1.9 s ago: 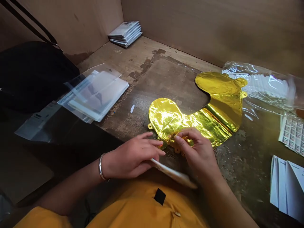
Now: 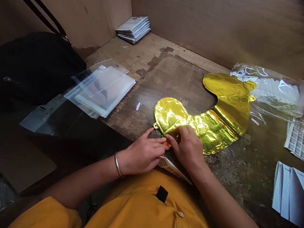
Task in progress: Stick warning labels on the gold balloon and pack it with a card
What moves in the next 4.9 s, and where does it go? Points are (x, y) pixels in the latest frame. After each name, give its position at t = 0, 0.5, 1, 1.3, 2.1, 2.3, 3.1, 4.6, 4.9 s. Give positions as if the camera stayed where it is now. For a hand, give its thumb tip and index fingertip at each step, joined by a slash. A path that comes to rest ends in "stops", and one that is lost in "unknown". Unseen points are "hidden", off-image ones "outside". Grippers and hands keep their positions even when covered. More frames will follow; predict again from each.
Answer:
gold C-shaped foil balloon: (214, 124) (214, 124) (214, 124) (211, 125) (217, 123) (217, 124) (204, 125) (211, 126) (211, 126)
sheet of CE warning labels: (170, 167) (170, 168) (169, 167) (173, 170) (179, 172) (179, 170) (178, 169) (190, 177) (187, 182)
left hand: (160, 158)/(164, 157) (154, 159)/(155, 159) (157, 160)/(157, 162) (157, 160)/(158, 162) (173, 158)/(169, 156) (172, 155)/(167, 154) (166, 155)/(166, 157) (190, 175)/(189, 167) (190, 176)/(185, 167)
right hand: (172, 131)/(177, 132) (172, 147)/(167, 138) (172, 147)/(164, 138) (175, 140)/(170, 141) (181, 131)/(183, 136) (181, 145)/(178, 132) (269, 93)/(268, 93) (208, 179)/(206, 169) (206, 178)/(200, 175)

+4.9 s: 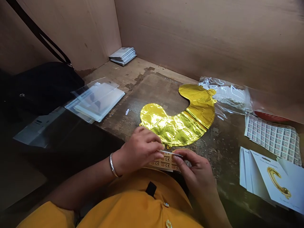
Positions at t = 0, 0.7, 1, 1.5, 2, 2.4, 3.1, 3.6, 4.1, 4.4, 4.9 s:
sheet of CE warning labels: (162, 161) (157, 158) (158, 157) (155, 155) (154, 164) (154, 161) (154, 157) (154, 159) (149, 159) (147, 159) (142, 156)
left hand: (163, 155)/(161, 150) (151, 147)/(147, 151) (150, 145)/(145, 149) (143, 140)/(137, 145) (156, 151)/(154, 151) (154, 151)/(154, 152) (153, 148)/(154, 150) (155, 151)/(157, 153) (156, 151)/(155, 154) (155, 149)/(154, 153) (146, 146)/(146, 150)
right hand: (176, 157)/(173, 156) (177, 154)/(175, 156) (177, 154)/(175, 160) (177, 155)/(181, 165) (166, 155)/(164, 161) (168, 153)/(166, 152) (168, 148)/(167, 145) (170, 150)/(167, 147) (171, 153)/(163, 156) (170, 154)/(165, 156) (160, 131)/(161, 133)

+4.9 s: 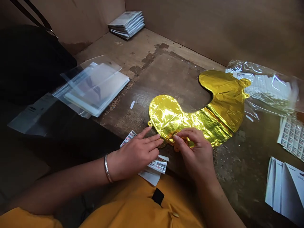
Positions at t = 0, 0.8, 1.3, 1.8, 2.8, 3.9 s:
left hand: (156, 152)/(155, 155) (156, 151)/(156, 152) (156, 151)/(156, 153) (156, 151)/(159, 152) (148, 152)/(148, 154) (162, 150)/(162, 150)
right hand: (176, 135)/(176, 137) (168, 134)/(168, 136) (167, 135)/(167, 137) (178, 128)/(177, 127) (167, 139)/(161, 137) (179, 132)/(181, 125)

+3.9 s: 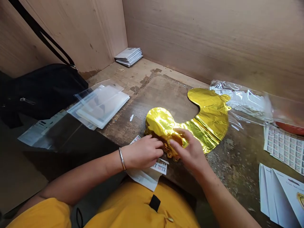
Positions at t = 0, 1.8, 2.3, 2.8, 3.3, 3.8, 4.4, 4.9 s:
sheet of CE warning labels: (152, 170) (163, 166) (165, 170) (168, 175) (163, 176) (162, 176) (161, 177) (157, 176)
left hand: (158, 157)/(157, 157) (160, 157)/(159, 158) (163, 159)/(161, 160) (167, 165)/(165, 165) (163, 167)/(162, 168) stops

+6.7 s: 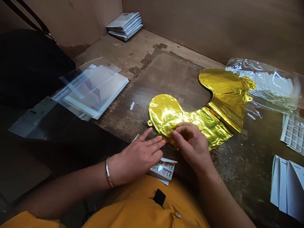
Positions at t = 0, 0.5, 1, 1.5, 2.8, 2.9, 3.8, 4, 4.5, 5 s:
gold C-shaped foil balloon: (208, 120) (208, 120) (208, 120) (208, 120) (208, 120) (208, 120) (208, 120) (208, 120) (215, 119) (210, 119)
left hand: (157, 155)/(158, 157) (158, 158)/(157, 158) (159, 157)/(157, 159) (158, 156)/(157, 158) (158, 156)/(159, 155) (157, 157)/(159, 157) (150, 157)/(151, 157) (155, 156)/(155, 158) (165, 154)/(164, 153) (166, 154)/(164, 154)
right hand: (175, 131)/(176, 134) (183, 129)/(184, 132) (169, 133)/(170, 135) (168, 133)/(169, 135) (167, 129)/(173, 128) (176, 127)/(177, 127) (169, 134)/(176, 141) (174, 127)/(178, 137) (200, 123)/(196, 128) (190, 130)/(186, 132)

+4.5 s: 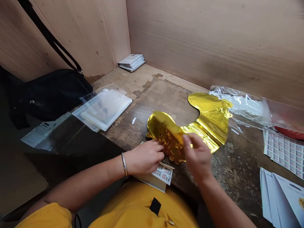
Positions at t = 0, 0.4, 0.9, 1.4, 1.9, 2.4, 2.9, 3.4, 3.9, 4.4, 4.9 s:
gold C-shaped foil balloon: (199, 132) (198, 132) (193, 137) (195, 134) stops
sheet of CE warning labels: (159, 174) (159, 174) (159, 173) (168, 173) (159, 175) (157, 183) (156, 182) (155, 181) (155, 180) (155, 178) (161, 172)
left hand: (160, 162)/(160, 161) (161, 161)/(159, 162) (158, 160)/(159, 163) (167, 165)/(165, 167) (159, 168)/(157, 163) (163, 175)/(164, 172) (163, 172)/(164, 170) (162, 171)/(163, 169) (163, 170)/(163, 168) (162, 169)/(163, 167) (155, 163)/(157, 163)
right hand: (185, 134)/(183, 139) (181, 141)/(178, 143) (242, 104)/(243, 104) (181, 167)/(179, 164) (179, 170)/(178, 171) (172, 171)/(168, 167) (173, 177)/(171, 173) (170, 177)/(167, 169) (172, 174)/(168, 169) (172, 171)/(167, 169) (182, 154)/(182, 154)

